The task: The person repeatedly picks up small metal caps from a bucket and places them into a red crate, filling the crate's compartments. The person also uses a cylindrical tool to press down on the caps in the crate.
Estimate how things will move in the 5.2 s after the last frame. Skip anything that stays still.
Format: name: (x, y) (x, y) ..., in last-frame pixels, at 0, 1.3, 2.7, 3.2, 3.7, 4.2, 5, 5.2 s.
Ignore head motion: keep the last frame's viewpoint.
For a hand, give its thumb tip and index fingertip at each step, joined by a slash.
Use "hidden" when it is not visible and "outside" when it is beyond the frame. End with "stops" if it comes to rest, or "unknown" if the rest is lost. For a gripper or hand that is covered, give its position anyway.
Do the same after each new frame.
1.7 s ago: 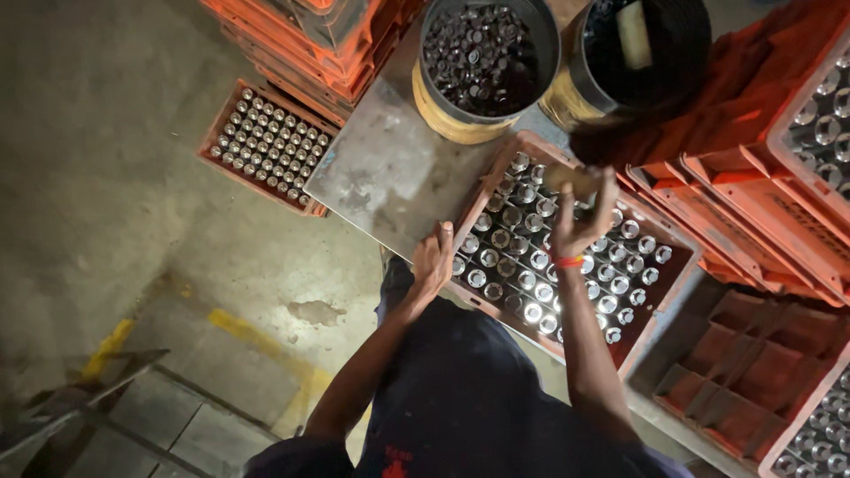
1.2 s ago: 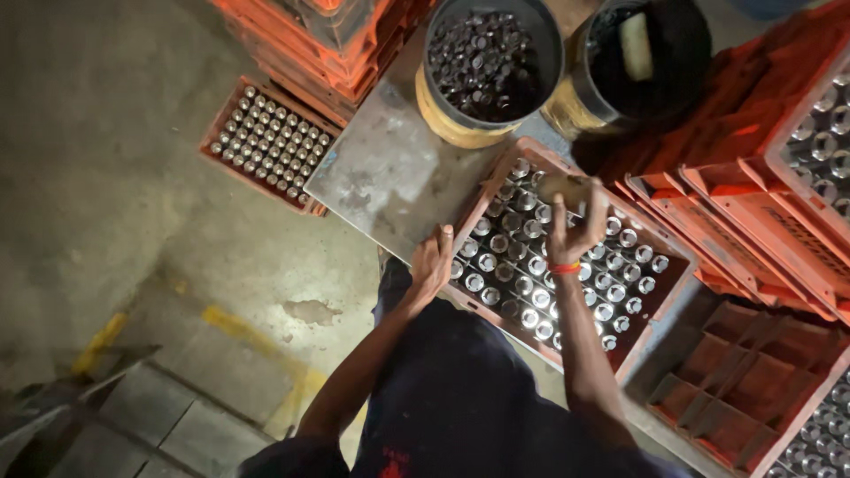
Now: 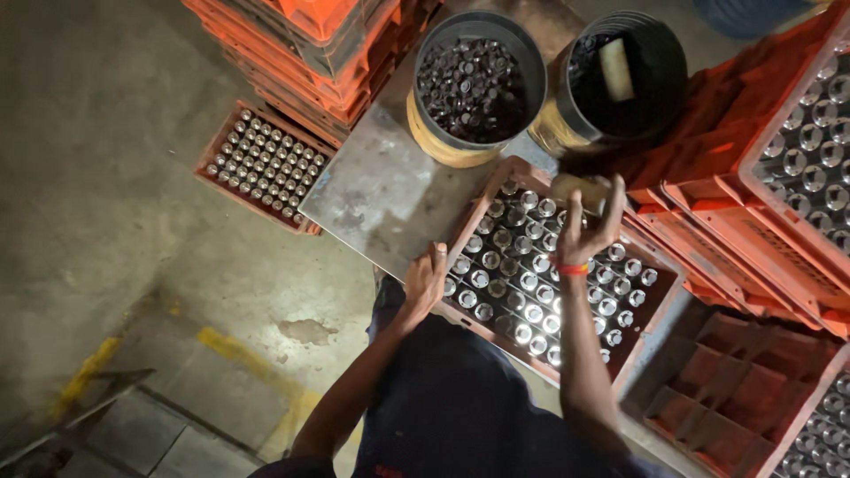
cream cylindrical tool: (580, 193) (541, 346) (471, 105) (477, 113) stops
red crate of metal cylinders: (552, 279) (552, 279) (538, 289) (534, 291) (539, 292) (559, 340) outside outside
left hand: (445, 248)/(440, 239) (528, 319)/(527, 321) (448, 117)/(471, 89) (467, 178)/(458, 161) (451, 210)/(438, 218) (472, 222)/(461, 222) (759, 425)/(728, 383) (820, 431)/(762, 369)
right hand: (565, 185)/(593, 166) (608, 318)/(630, 312) (588, 319)/(593, 314) (597, 329)/(602, 327) (591, 335)/(586, 334) (582, 375)/(582, 372) outside outside

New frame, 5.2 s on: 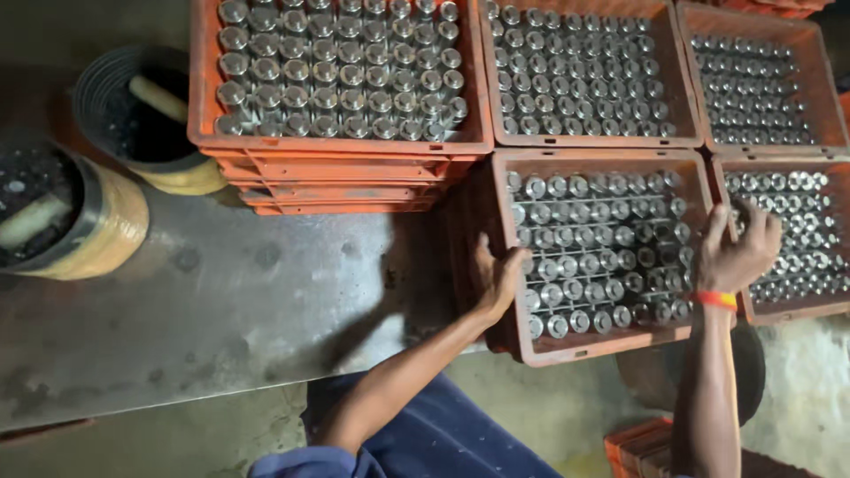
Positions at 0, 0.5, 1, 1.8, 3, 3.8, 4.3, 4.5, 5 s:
red crate of metal cylinders: (606, 255) (593, 269) stops
red crate of metal cylinders: outside outside outside outside outside outside outside (19, 424) (62, 466)
left hand: (527, 246)/(486, 229) (444, 231)/(424, 216) (255, 318)/(294, 294) outside outside outside (2, 389)/outside (52, 364)/(36, 349) (60, 445)/(62, 447)
right hand: (721, 203)/(729, 197) (701, 314)/(724, 283) (478, 325)/(484, 305) (203, 455)/(183, 428) (80, 441)/(91, 433) (96, 369)/(115, 349) (83, 455)/(105, 436) (83, 469)/(104, 452) (118, 473)/(134, 460)

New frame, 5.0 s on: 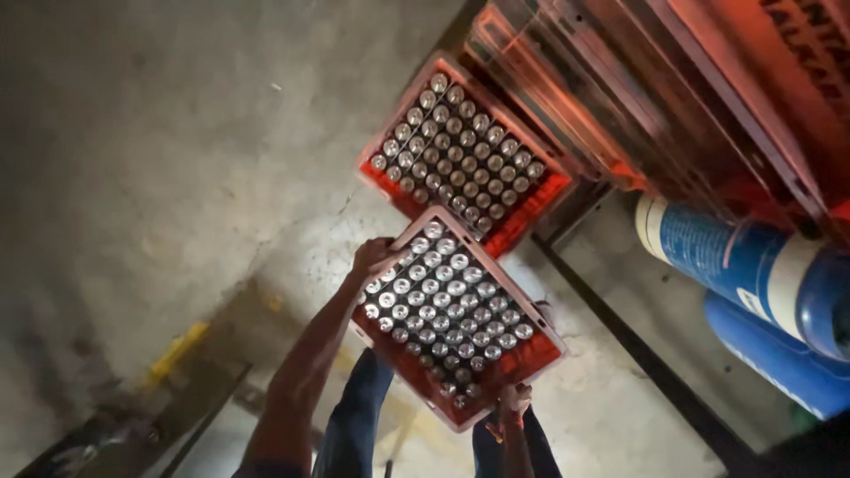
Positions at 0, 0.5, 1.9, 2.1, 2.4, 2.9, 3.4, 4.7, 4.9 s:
red crate of metal cylinders: (452, 316) outside outside outside outside outside outside stops
left hand: (423, 248)/(409, 237) (291, 427)/(284, 415) outside outside outside outside outside outside outside
right hand: (474, 362)/(479, 348) outside outside outside outside outside outside outside outside

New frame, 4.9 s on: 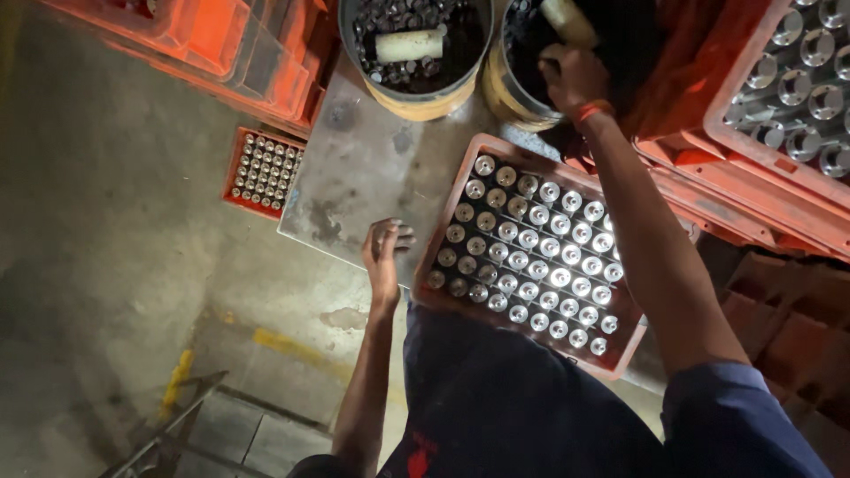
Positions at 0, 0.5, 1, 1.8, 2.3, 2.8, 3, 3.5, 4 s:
handful of small dark caps: hidden (544, 193) (533, 311) (395, 289) (425, 269) (489, 274) (443, 276) (413, 273) (477, 289)
left hand: (393, 229)/(397, 222) (462, 235)/(486, 233) (537, 296)/(554, 295) (372, 269)/(393, 243) (403, 250)/(432, 226) (467, 251)/(497, 243) (422, 256)/(444, 245) (392, 254)/(417, 231) (468, 265)/(497, 255)
right hand: (534, 55)/(536, 45) (541, 173)/(534, 194) (520, 301)/(524, 297) (448, 279)/(445, 272) (466, 272)/(470, 260) (497, 309)/(506, 294) (494, 295)/(496, 281) (464, 298)/(460, 285) (518, 295)/(522, 289)

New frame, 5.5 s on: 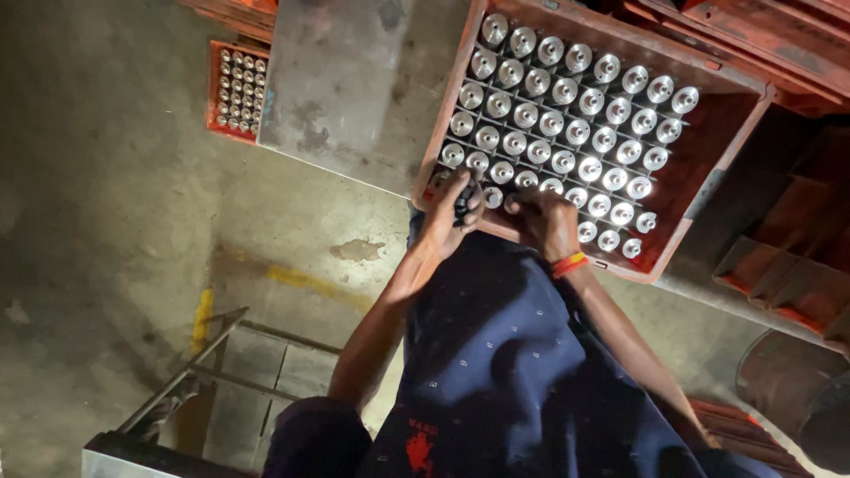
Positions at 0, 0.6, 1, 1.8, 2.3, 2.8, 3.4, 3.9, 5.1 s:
handful of small dark caps: (464, 202) (512, 222) (491, 210) (517, 214) (544, 230) (514, 226) (564, 248) (530, 226) (532, 226)
left hand: (465, 177)/(477, 183) (522, 194)/(535, 199) (493, 183)/(508, 191) (523, 188)/(536, 196) (556, 207)/(567, 189) (519, 199)/(529, 209) (579, 237)/(590, 213) (537, 199)/(546, 209) (545, 201)/(549, 212)
right hand: (522, 203)/(522, 191) (549, 212)/(554, 199) (530, 222)/(530, 213) (561, 222)/(569, 213) (575, 215)/(569, 203) (582, 241)/(582, 228) (593, 237)/(586, 226) (597, 247)/(594, 238) (628, 257)/(631, 235)

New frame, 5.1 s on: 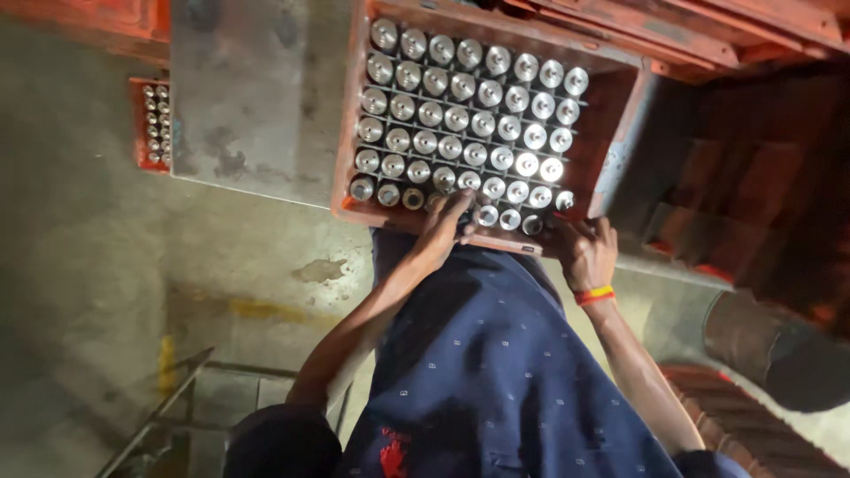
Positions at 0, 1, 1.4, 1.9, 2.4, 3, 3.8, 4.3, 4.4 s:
handful of small dark caps: (464, 219) (354, 204) (398, 208) (381, 205) (410, 200) (431, 206) (439, 207) (325, 153) (319, 145)
left hand: (471, 194)/(479, 204) (340, 184)/(351, 182) (397, 191)/(405, 171) (372, 180)/(378, 171) (405, 187)/(412, 178) (433, 193)/(435, 182) (443, 195)/(446, 180) (336, 134)/(336, 133) (328, 126)/(328, 124)
right hand: (559, 235)/(558, 214) (392, 163)/(379, 155) (406, 176)/(397, 167) (423, 175)/(413, 166) (440, 171)/(436, 158) (439, 195)/(439, 180) (453, 203)/(456, 182) (477, 196)/(469, 177) (469, 204)/(466, 180)

